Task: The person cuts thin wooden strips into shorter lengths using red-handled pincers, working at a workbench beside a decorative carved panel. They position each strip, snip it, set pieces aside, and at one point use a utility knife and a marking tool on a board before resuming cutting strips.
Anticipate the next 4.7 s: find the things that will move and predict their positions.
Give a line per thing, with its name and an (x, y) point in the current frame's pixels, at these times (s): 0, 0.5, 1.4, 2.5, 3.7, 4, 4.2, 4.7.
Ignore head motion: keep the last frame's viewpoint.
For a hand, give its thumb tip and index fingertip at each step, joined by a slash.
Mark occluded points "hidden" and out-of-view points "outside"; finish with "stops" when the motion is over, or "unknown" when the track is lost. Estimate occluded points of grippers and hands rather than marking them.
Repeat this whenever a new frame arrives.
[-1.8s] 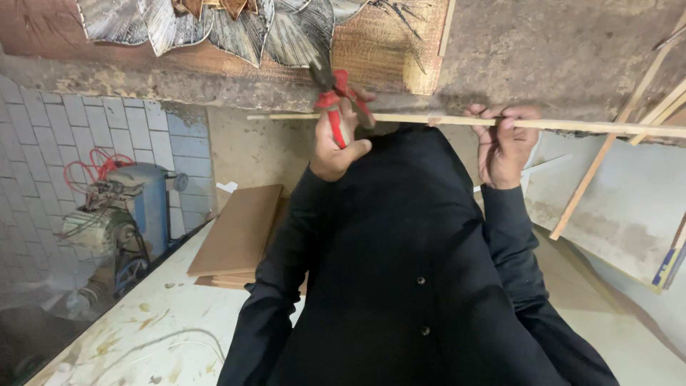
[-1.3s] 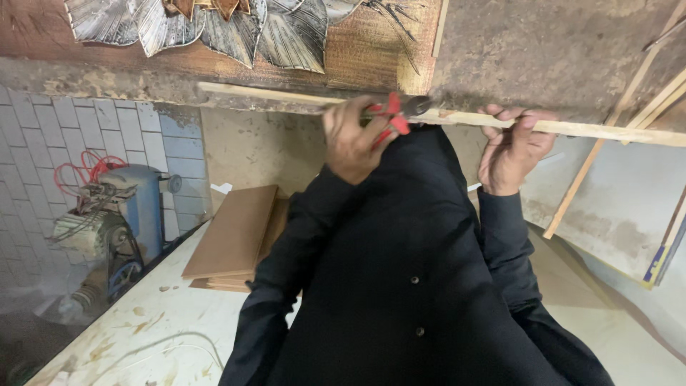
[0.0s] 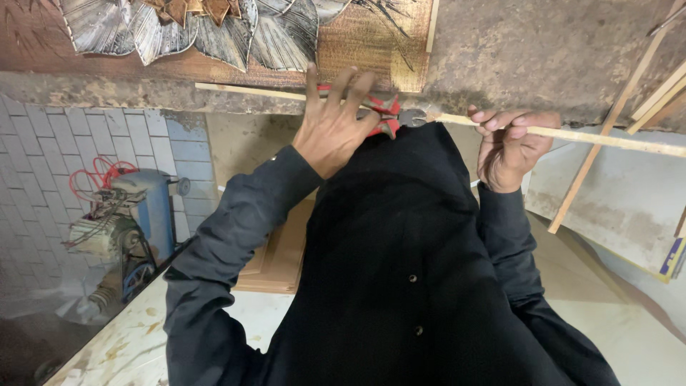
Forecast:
red-handled pincers: (386, 114) (387, 108) (390, 121) (382, 115) (384, 129) (388, 130) (389, 130) (396, 142)
long thin pale wooden strip: (504, 127) (495, 126) (496, 127) (499, 118) (500, 121) (497, 120) (490, 116) (493, 121)
left hand: (366, 125)/(371, 115) (375, 121)/(373, 109) (365, 132)/(372, 121) (370, 133)/(367, 122) (365, 147)/(366, 122) (371, 148)/(368, 130) (376, 151)/(371, 133) (385, 164)/(384, 134)
right hand: (519, 128)/(523, 120) (510, 127)/(514, 119) (506, 130)/(512, 122) (511, 116)/(514, 109) (551, 136)/(514, 127) (588, 136)/(522, 131) (587, 132)/(523, 127) (578, 135)/(515, 132)

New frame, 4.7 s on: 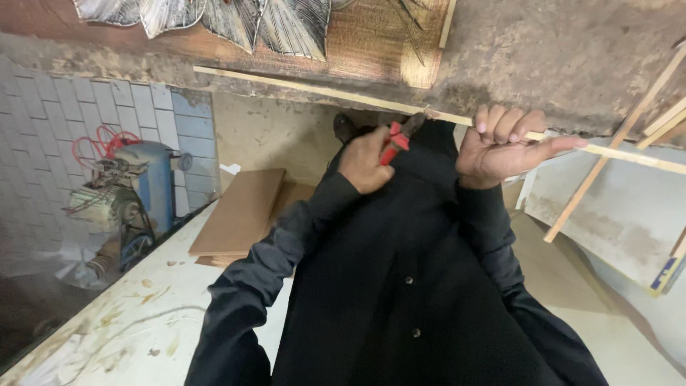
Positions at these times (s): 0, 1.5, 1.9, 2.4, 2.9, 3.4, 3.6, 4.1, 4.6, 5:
red-handled pincers: (398, 139) (387, 111) (391, 125) (395, 120) (389, 124) (394, 122) (393, 128) (397, 131) (381, 142) (303, 141)
long thin pale wooden strip: (498, 128) (493, 118) (494, 116) (486, 120) (488, 116) (488, 115) (490, 119) (489, 117) (495, 114) (486, 103)
left hand: (385, 162)/(387, 131) (370, 128)/(375, 113) (371, 148)/(383, 129) (373, 148)/(389, 124) (368, 160)/(383, 130) (378, 149)/(384, 134) (382, 151)/(382, 141) (389, 168)/(386, 136) (375, 178)/(384, 146) (311, 151)/(297, 143)
right hand: (583, 150)/(519, 141) (586, 131)/(522, 130) (579, 130)/(516, 130) (561, 123)/(503, 132) (575, 127)/(511, 131) (566, 127)/(506, 130) (565, 129)/(504, 133) (562, 123)/(504, 130) (568, 116)/(508, 126) (559, 102)/(515, 96)

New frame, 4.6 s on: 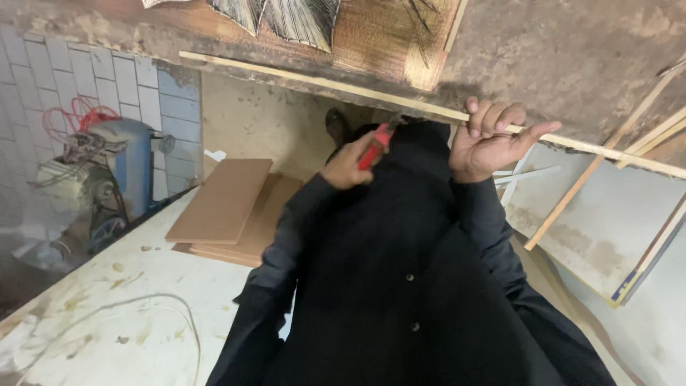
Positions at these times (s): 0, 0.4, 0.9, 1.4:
red-handled pincers: (378, 140) (298, 133) (261, 121) (267, 112)
long thin pale wooden strip: (493, 123) (487, 111) (489, 108) (512, 117)
left hand: (369, 176)/(381, 145) (306, 143)/(292, 135) (268, 108)/(264, 101) (285, 103)/(274, 92)
right hand: (561, 131)/(504, 136) (555, 117)/(514, 108) (522, 115)/(540, 107) (546, 132)/(575, 119)

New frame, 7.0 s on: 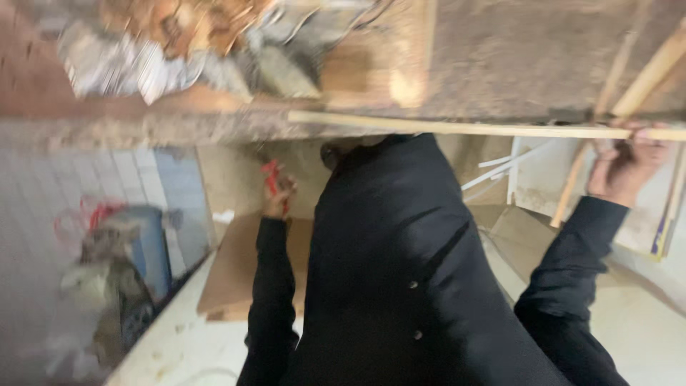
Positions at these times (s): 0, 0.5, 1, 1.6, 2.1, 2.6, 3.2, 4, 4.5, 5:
red-handled pincers: (274, 178) (285, 170) (301, 171) (305, 175) (294, 165) (309, 162) (317, 167) (297, 179) (244, 150) (236, 149)
long thin pale wooden strip: (573, 132) (607, 140) (609, 97) (613, 82) outside hidden hidden hidden hidden hidden
decorative carved flower panel: (193, 32) (193, 32) (193, 32) (193, 32) (193, 32) (193, 32) (193, 32) outside (193, 5) (192, 13)
left hand: (292, 177)/(276, 152) (290, 152)/(298, 142) (309, 164)/(310, 153) (312, 168)/(315, 164) (307, 150)/(308, 155) (312, 148)/(314, 135) (320, 162)/(322, 144) (301, 168)/(297, 157) (263, 135)/(234, 132) (262, 121)/(240, 133)
right hand: (645, 128)/(661, 119) (679, 199)/(675, 193) (628, 131)/(630, 117) (621, 101)/(602, 83) (649, 13)/(675, 11) unknown

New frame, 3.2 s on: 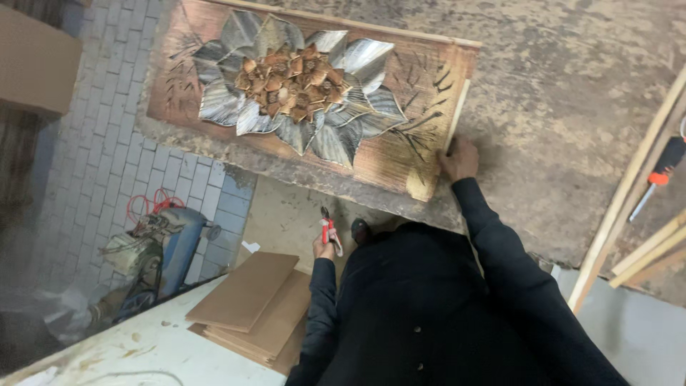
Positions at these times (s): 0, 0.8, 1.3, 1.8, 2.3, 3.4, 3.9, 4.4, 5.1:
red-handled pincers: (328, 229) (308, 232) (277, 194) (272, 191) (272, 191) (193, 109) (253, 150) (326, 136) (316, 180)
decorative carved flower panel: (294, 86) (285, 91) (283, 98) (281, 102) (275, 103) (329, 109) (427, 74) (422, 101) (370, 114)
left hand: (332, 226)/(339, 213) (315, 225)/(315, 215) (294, 188)/(276, 180) (299, 179)/(279, 182) (300, 188)/(276, 182) (221, 110)/(180, 96) (272, 149)/(248, 136) (349, 129)/(338, 117) (343, 165)/(318, 154)
right hand: (430, 140)/(447, 127) (431, 153)/(457, 127) (429, 186)/(431, 167) (425, 193)/(429, 174) (430, 223)/(432, 182) (545, 232)/(545, 229) (557, 140)/(599, 121) (548, 153)/(578, 136) (511, 130)/(533, 106)

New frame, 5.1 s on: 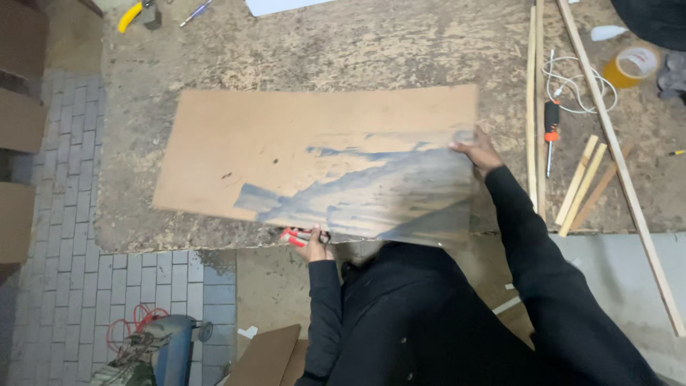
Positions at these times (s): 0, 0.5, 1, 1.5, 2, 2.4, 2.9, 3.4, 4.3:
red-handled pincers: (295, 236) (298, 229) (309, 310) (296, 368) (313, 349) (325, 348) (314, 349) (256, 347) (267, 239)
decorative carved flower panel: (322, 161) (319, 154) (390, 230) stops
wooden drawer: hidden hidden hidden (365, 252) (365, 276) (355, 274) (355, 274) (355, 274) hidden
small dark hand tool: hidden hidden hidden hidden (355, 259) (358, 269) (363, 265) (397, 277) (398, 173)
left hand: (316, 214)/(289, 212) (323, 223)/(295, 213) (326, 302)/(306, 295) (313, 371)/(305, 365) (329, 353)/(320, 344) (339, 354)/(332, 345) (328, 358)/(321, 346) (275, 340)/(265, 331) (285, 240)/(271, 229)
right hand: (443, 138)/(452, 114) (453, 138)/(452, 114) (373, 281)/(368, 256) (360, 247)/(362, 238) (369, 301)/(365, 296) (343, 273)/(341, 251) (344, 277)/(346, 262) (385, 283)/(387, 263) (393, 178)/(387, 156)

